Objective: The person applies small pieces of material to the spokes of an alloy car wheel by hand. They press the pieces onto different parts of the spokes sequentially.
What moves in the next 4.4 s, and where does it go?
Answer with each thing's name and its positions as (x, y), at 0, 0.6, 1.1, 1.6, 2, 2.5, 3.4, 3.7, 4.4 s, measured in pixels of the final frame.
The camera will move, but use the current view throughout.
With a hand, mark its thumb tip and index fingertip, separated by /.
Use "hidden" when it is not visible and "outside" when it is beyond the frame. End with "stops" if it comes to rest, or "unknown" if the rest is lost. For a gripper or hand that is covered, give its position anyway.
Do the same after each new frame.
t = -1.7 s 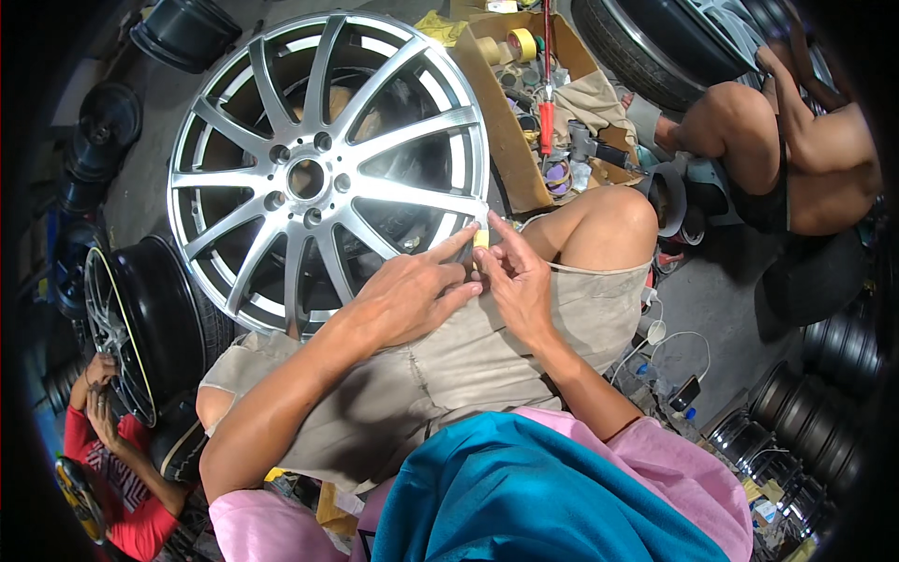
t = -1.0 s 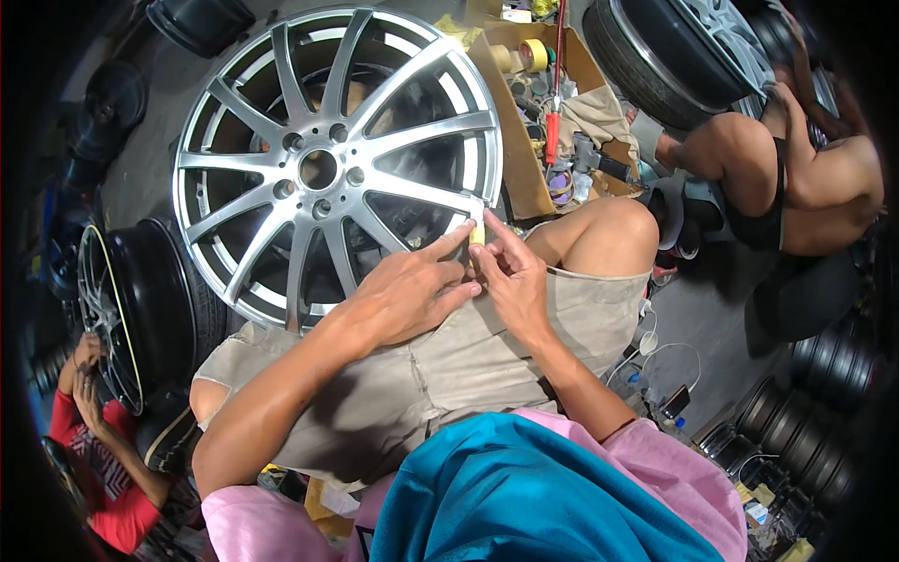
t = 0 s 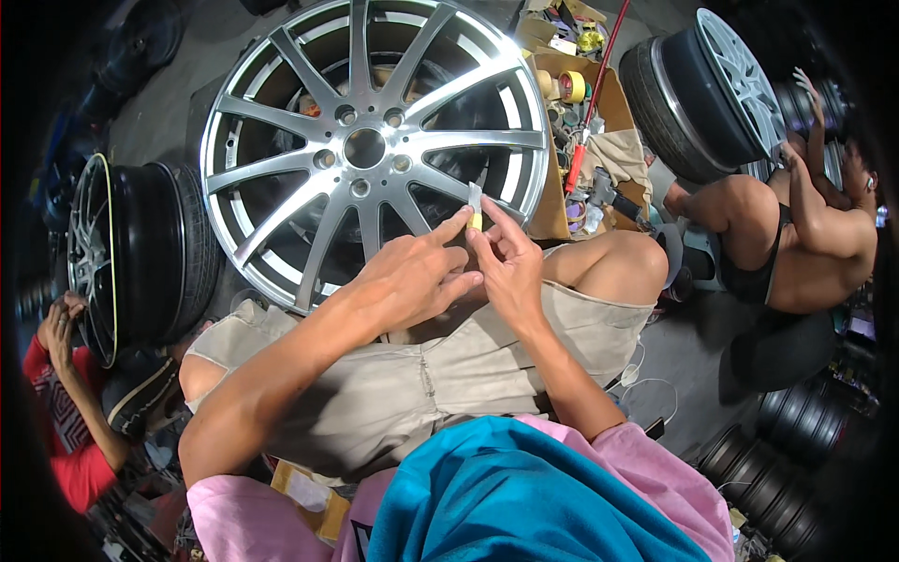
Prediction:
small blade with yellow taped handle: (475, 211) (468, 206) (436, 186) (434, 184) (436, 190) (449, 217) (429, 202) (426, 201) (446, 217)
left hand: (471, 282)/(448, 274) (463, 277)/(444, 269) (436, 249)/(416, 249) (434, 247)/(416, 246) (422, 212)/(405, 209) (395, 182)/(378, 201) (425, 263)/(421, 258) (425, 266)/(421, 259) (428, 248)/(419, 237)
right hand: (472, 235)/(483, 199) (464, 229)/(477, 195) (433, 207)/(442, 174) (431, 205)/(439, 173) (437, 217)/(441, 178) (451, 246)/(450, 211) (438, 224)/(432, 188) (439, 222)/(430, 191) (457, 230)/(445, 202)

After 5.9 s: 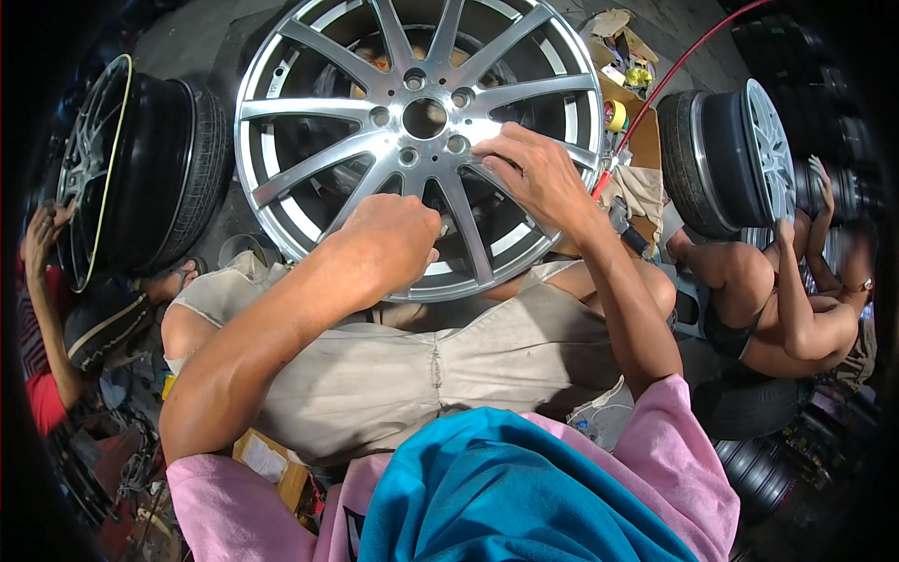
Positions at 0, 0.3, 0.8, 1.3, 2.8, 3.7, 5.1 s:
small blade with yellow taped handle: (490, 156) (501, 161) (506, 167) (532, 192) hidden hidden hidden
left hand: (432, 259)/(409, 249) (433, 261)/(408, 250) (432, 258)/(410, 247) (433, 249)/(413, 241) (464, 232)/(463, 210) (365, 39)/(346, 53) (330, 124)/(293, 154)
right hand: (489, 162)/(481, 149) (497, 165)/(490, 154) (504, 170)/(495, 159) (527, 194)/(521, 184) (560, 230)/(556, 228) (586, 202)/(596, 225) (574, 138)/(588, 149)

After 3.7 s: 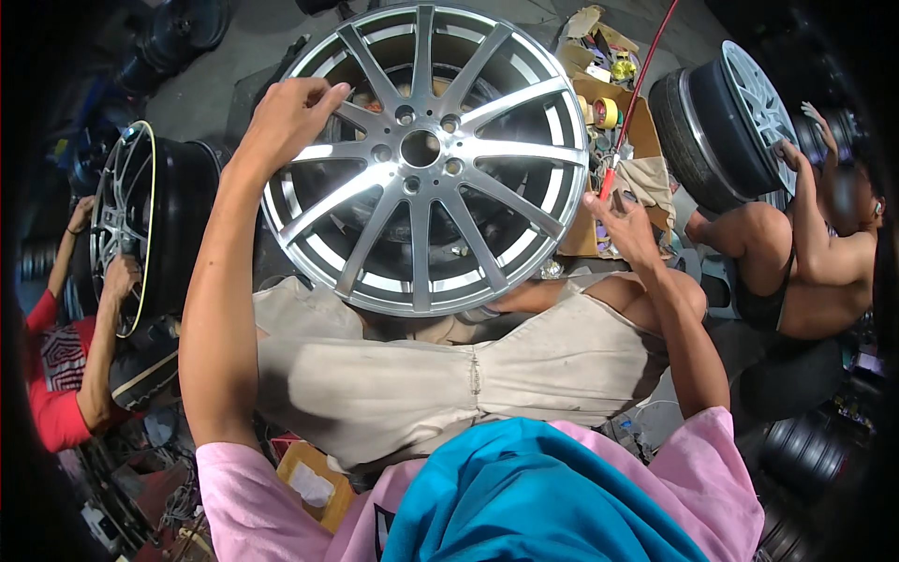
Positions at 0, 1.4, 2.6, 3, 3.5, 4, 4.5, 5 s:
small blade with yellow taped handle: hidden hidden (548, 268) (547, 266) (541, 260) (536, 257) (533, 253) (514, 233)
left hand: (349, 90)/(337, 103) (337, 167)/(310, 198) (534, 316)/(525, 306) (534, 316)/(522, 307) (532, 315)/(518, 305) (527, 314)/(516, 303) (526, 313)/(518, 300) (509, 298)/(501, 285)
right hand: (584, 199)/(599, 220) (561, 141)/(578, 149) (541, 280)/(553, 262) (538, 279)/(552, 261) (534, 275)/(545, 255) (531, 272)/(543, 250) (529, 270)/(539, 247) (509, 250)/(518, 226)

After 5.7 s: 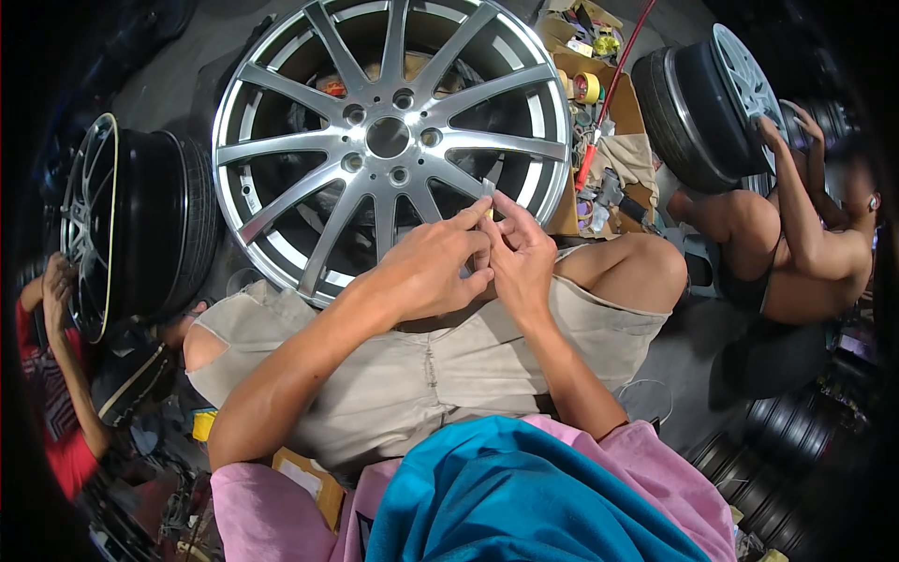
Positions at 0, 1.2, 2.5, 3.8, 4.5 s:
small blade with yellow taped handle: (489, 201) (469, 177) (455, 195) (444, 192) (486, 167)
left hand: (480, 279)/(469, 267) (454, 238)/(439, 233) (455, 278)/(442, 250) (451, 271)/(443, 240) (452, 271)/(441, 248)
right hand: (482, 221)/(493, 196) (465, 196)/(476, 169) (459, 211)/(465, 191) (451, 206)/(450, 184) (488, 167)/(479, 158)

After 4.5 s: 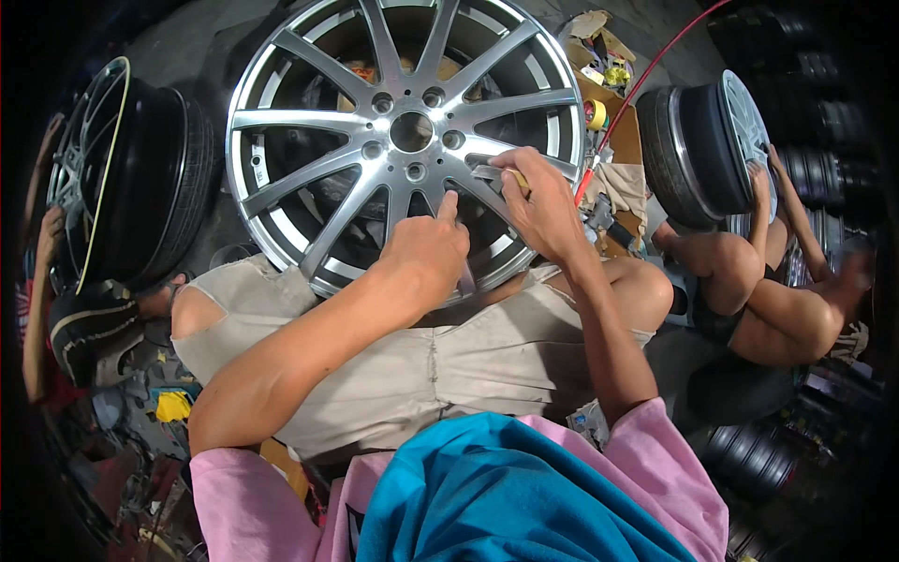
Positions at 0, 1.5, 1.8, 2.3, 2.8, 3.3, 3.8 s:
small blade with yellow taped handle: (503, 176) (500, 189) (515, 206) (530, 210) (528, 229) hidden hidden
right hand: (506, 176)/(497, 166) (495, 189)/(488, 184) (513, 206)/(508, 201) (521, 217)/(523, 213) (530, 229)/(527, 227) (542, 242)/(540, 238) (553, 226)/(566, 214)

